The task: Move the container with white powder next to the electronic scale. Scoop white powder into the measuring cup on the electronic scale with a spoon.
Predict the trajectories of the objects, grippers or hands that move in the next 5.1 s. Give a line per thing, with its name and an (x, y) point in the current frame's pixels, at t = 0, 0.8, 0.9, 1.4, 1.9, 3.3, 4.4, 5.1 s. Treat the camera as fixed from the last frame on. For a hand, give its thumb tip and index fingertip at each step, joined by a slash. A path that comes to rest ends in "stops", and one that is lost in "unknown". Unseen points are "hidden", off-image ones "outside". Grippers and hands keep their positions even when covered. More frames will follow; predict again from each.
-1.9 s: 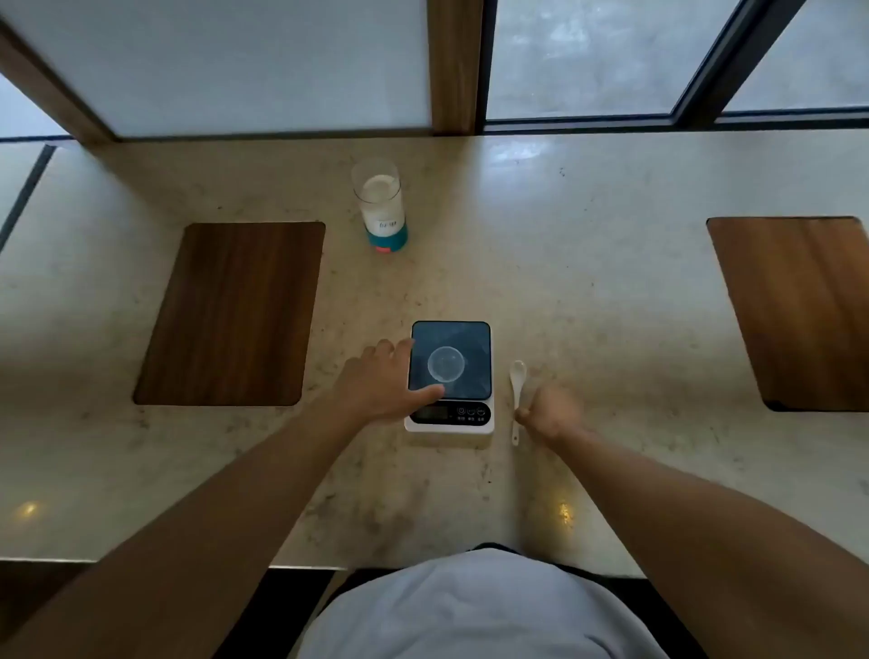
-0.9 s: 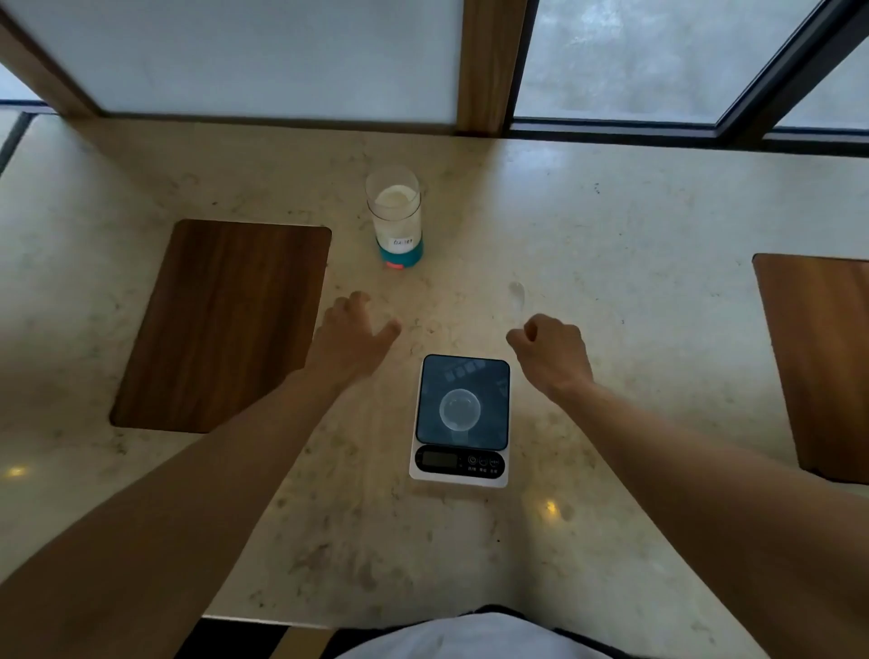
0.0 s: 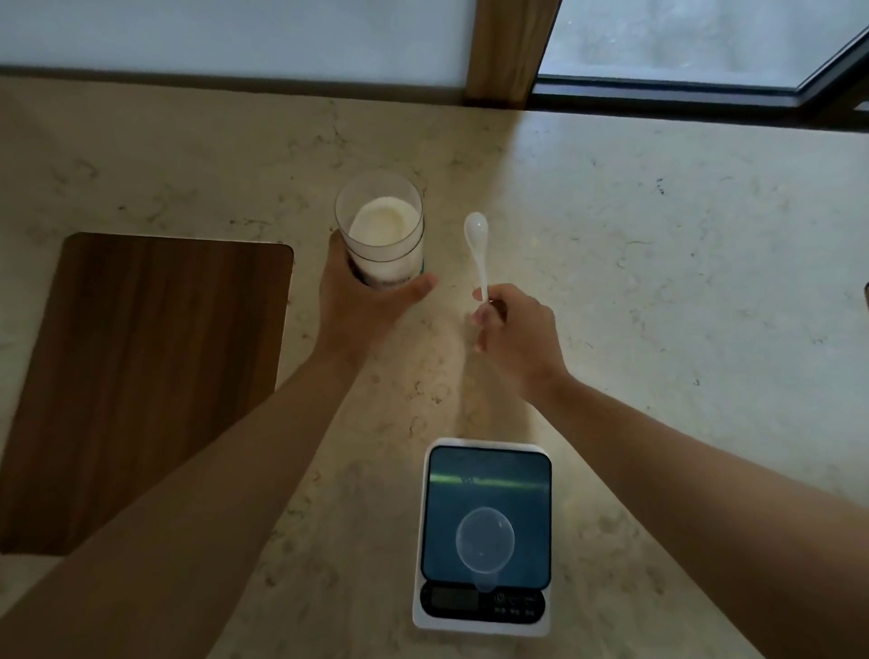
clear container of white powder with teal base: (384, 236) (374, 283) (370, 307) (386, 464) (421, 590) (437, 586) (430, 561) (420, 549)
white plastic spoon: (481, 265) (485, 245) (492, 247) (520, 483) outside outside (472, 642) (475, 623)
left hand: (435, 275)/(378, 228) (423, 320)/(355, 259) (422, 349)/(356, 288) (432, 520)/(362, 446) (447, 643)/(415, 570) (451, 648)/(418, 568) (454, 621)/(426, 525) (435, 599)/(409, 525)
right hand: (493, 303)/(474, 305) (510, 277)/(506, 299) (526, 279)/(516, 301) (606, 505)/(576, 520) outside outside (505, 617)/(496, 649) (522, 601)/(509, 619)

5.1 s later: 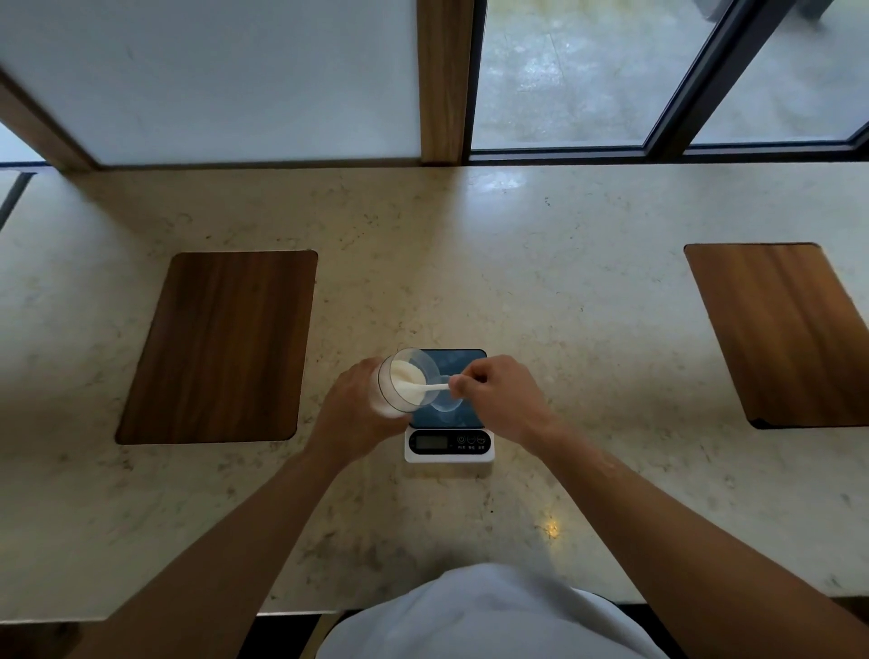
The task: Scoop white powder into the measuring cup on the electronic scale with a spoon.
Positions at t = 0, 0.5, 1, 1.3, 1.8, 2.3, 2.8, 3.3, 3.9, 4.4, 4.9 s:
clear container of white powder with teal base: (403, 383) (393, 392) (397, 393) (398, 395) (399, 391) (386, 391) (379, 395) (382, 398) (385, 399) stops
white plastic spoon: (430, 387) (433, 389) (431, 394) (430, 391) (431, 387) (455, 379) (470, 394) (470, 394) (464, 390) stops
left hand: (414, 413)/(396, 367) (406, 424)/(383, 377) (407, 422)/(389, 380) (413, 424)/(395, 379) (412, 422)/(390, 378) (403, 422)/(383, 377) (392, 432)/(369, 385) (392, 436)/(372, 386) (396, 437)/(373, 386) (395, 438)/(372, 392) (398, 440)/(379, 394)
right hand: (454, 372)/(450, 391) (461, 377)/(456, 392) (454, 378)/(454, 395) (451, 374)/(451, 392) (455, 372)/(454, 391) (489, 368)/(485, 390) (501, 385)/(495, 404) (497, 383)/(494, 401) (486, 375)/(485, 393) (484, 370)/(485, 386) (486, 375)/(493, 389)

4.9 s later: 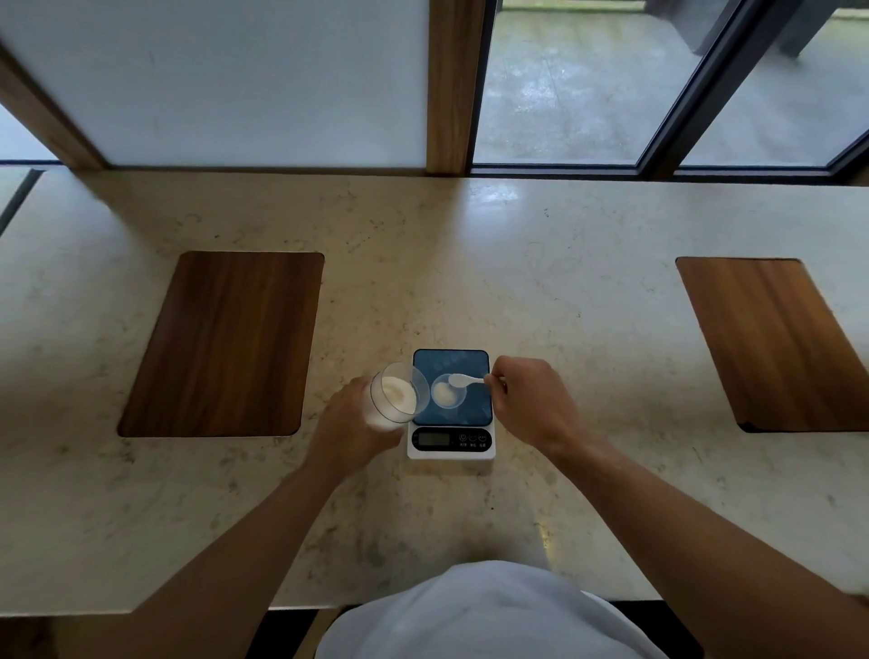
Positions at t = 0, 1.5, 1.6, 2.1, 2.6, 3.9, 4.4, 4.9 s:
white plastic spoon: (474, 380) (423, 387) (423, 386) (428, 396) (435, 395) (464, 376) (473, 391) (472, 385)
left hand: (403, 434)/(385, 388) (409, 422)/(398, 385) (410, 422)/(398, 382) (414, 433)/(397, 387) (421, 427)/(407, 386) (397, 424)/(378, 382) (397, 433)/(378, 389) (400, 436)/(381, 392)
right hand: (491, 370)/(497, 385) (441, 383)/(448, 392) (441, 380)/(447, 390) (444, 380)/(445, 396) (454, 382)/(451, 393) (496, 364)/(490, 383) (500, 381)/(494, 395) (496, 375)/(494, 393)

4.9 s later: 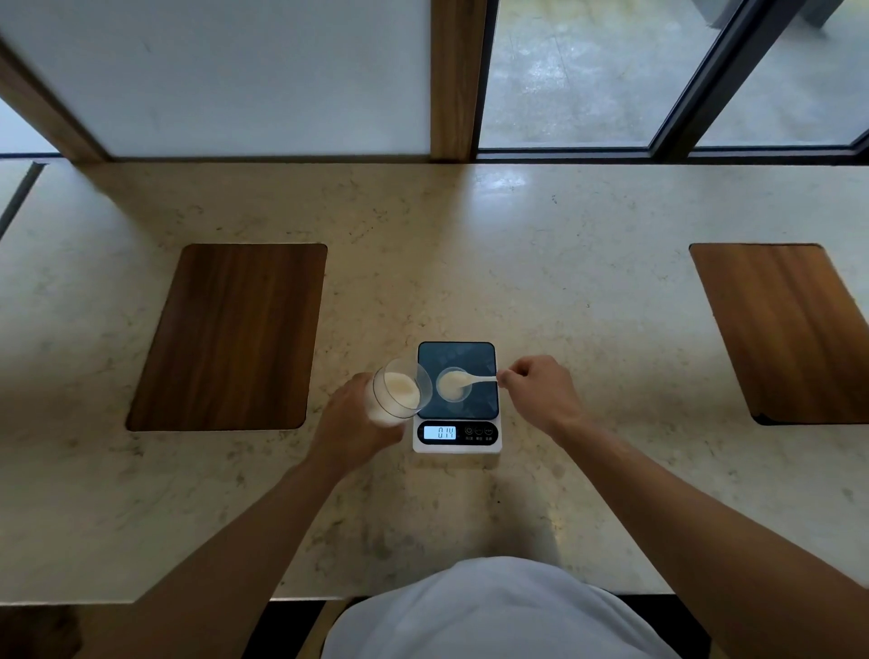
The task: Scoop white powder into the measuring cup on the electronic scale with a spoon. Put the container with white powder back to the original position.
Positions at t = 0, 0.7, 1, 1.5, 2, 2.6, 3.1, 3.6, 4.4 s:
clear container of white powder with teal base: (396, 393) (403, 391) (402, 389) (402, 386) (396, 353) (395, 281) (391, 217) (393, 194) (386, 202)
white plastic spoon: (478, 379) (481, 372) (478, 374) (483, 364) (487, 335) (458, 264) (444, 224) (452, 227) (445, 228)
left hand: (405, 430)/(385, 386) (415, 428)/(394, 383) (414, 426)/(395, 382) (416, 424)/(395, 376) (419, 383)/(390, 351) (417, 306)/(387, 282) (413, 241)/(380, 217) (416, 215)/(381, 193) (413, 221)/(374, 199)
right hand: (502, 369)/(500, 387) (496, 364)/(504, 375) (493, 365)/(500, 375) (506, 359)/(506, 371) (501, 352)/(489, 359) (473, 285)/(463, 291) (448, 245)/(441, 248) (454, 248)/(448, 250) (445, 247)/(441, 255)

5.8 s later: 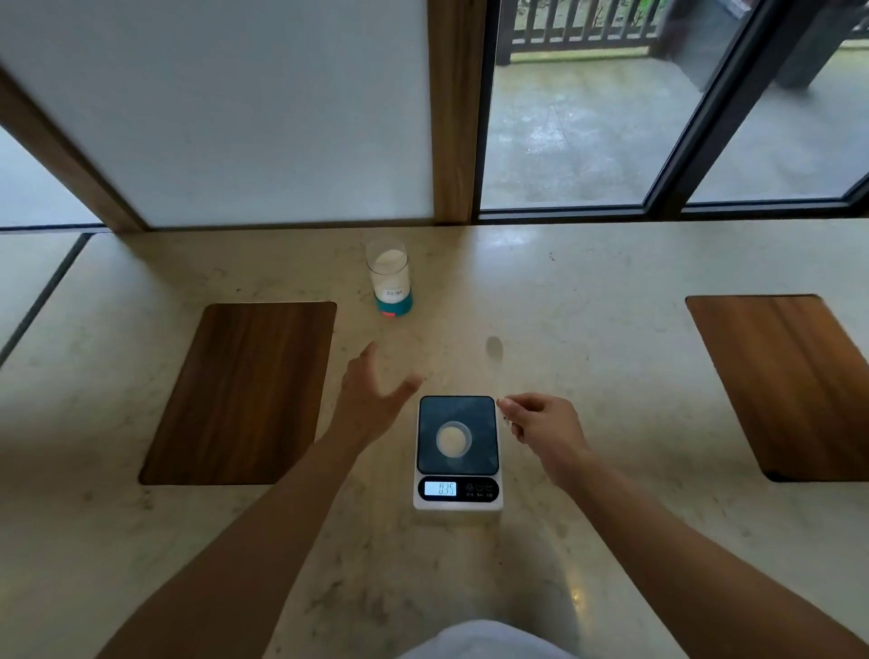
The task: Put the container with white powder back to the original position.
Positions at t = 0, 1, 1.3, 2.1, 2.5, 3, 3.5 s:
white plastic spoon: (497, 376) (529, 452) (526, 456) (519, 459) (519, 462) stops
left hand: (423, 369)/(377, 342) (435, 428)/(395, 395) (434, 427)/(395, 397) (426, 431)/(386, 398) (429, 435)/(390, 402) stops
right hand: (505, 399)/(499, 405) (530, 483)/(533, 494) (526, 484)/(530, 499) (522, 488)/(522, 501) (521, 491)/(524, 504) (522, 493)/(532, 511) (526, 492)/(534, 506)

